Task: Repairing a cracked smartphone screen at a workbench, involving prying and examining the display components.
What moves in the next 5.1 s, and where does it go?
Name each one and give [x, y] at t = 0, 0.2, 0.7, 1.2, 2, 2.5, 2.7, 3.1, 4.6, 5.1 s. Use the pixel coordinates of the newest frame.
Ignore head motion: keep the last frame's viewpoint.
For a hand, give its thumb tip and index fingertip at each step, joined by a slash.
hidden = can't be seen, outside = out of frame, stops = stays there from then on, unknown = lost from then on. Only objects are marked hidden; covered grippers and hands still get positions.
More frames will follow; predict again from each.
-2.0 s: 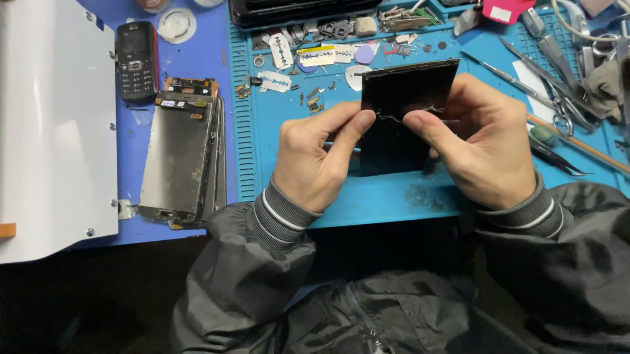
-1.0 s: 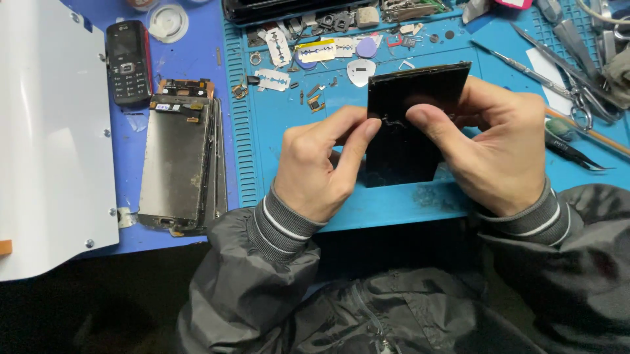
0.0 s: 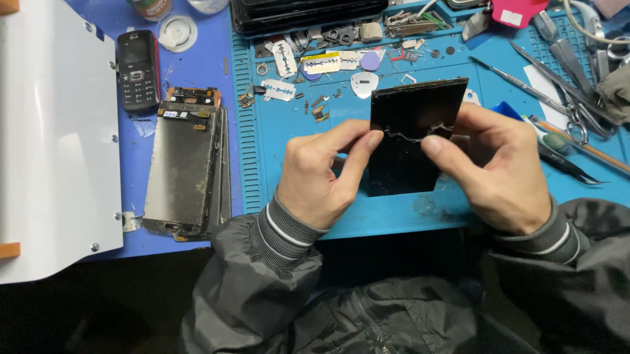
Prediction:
right hand: [426, 141]/[419, 110] [422, 117]/[424, 126] [428, 109]/[453, 144] [438, 127]/[425, 110] [430, 120]/[431, 125] [440, 116]/[439, 134] [436, 129]/[436, 135] [429, 117]/[436, 133] [436, 139]/[431, 137] [435, 136]/[434, 139]

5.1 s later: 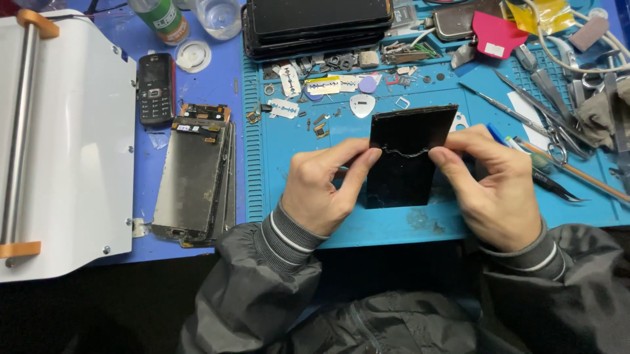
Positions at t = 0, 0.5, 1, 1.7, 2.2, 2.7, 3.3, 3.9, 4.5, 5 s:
right hand: [436, 152]/[435, 154] [439, 146]/[442, 149] [444, 140]/[440, 150] [438, 151]/[440, 157] [432, 145]/[438, 157] [436, 145]/[439, 167] [431, 146]/[430, 170] [445, 145]/[435, 165] [440, 152]/[450, 181] [427, 165]/[413, 147]

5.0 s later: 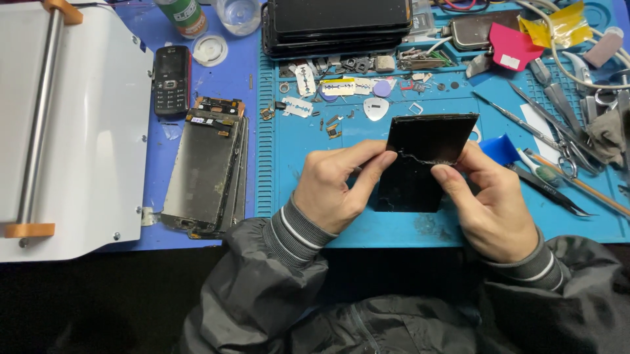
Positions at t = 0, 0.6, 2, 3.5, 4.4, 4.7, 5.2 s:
left hand: [390, 158]/[392, 155] [392, 164]/[395, 163] [404, 175]/[392, 176] [408, 157]/[410, 148] [415, 144]/[402, 157] [404, 163]/[407, 145] [407, 160]/[408, 152]
right hand: [439, 168]/[426, 149] [438, 167]/[424, 160] [431, 151]/[426, 143] [418, 164]/[425, 132] [420, 160]/[424, 124] [417, 165]/[421, 133] [419, 166]/[425, 134]

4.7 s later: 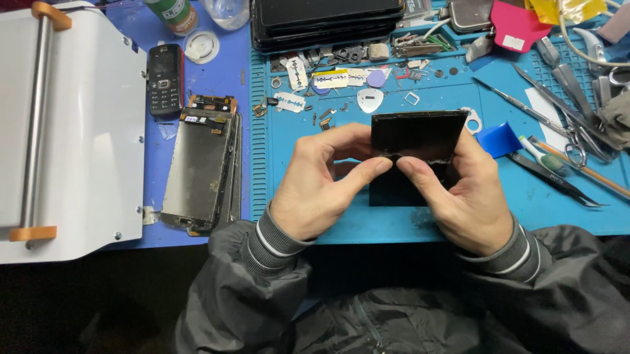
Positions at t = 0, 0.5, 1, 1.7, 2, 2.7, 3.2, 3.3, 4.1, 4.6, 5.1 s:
left hand: [388, 163]/[391, 143] [390, 160]/[393, 150] [395, 160]/[393, 151] [387, 167]/[389, 147] [390, 147]/[377, 163] [387, 156]/[387, 149] [386, 154]/[386, 154] [383, 159]/[386, 150] [384, 164]/[384, 163] [386, 153]/[374, 172] [385, 158]/[383, 158]

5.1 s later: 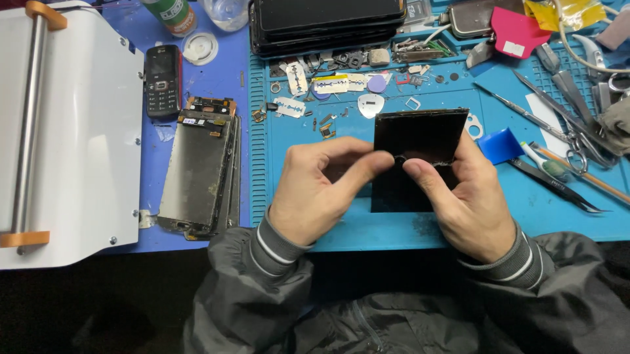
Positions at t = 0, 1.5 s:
left hand: [386, 161]/[384, 161] [396, 160]/[370, 180]

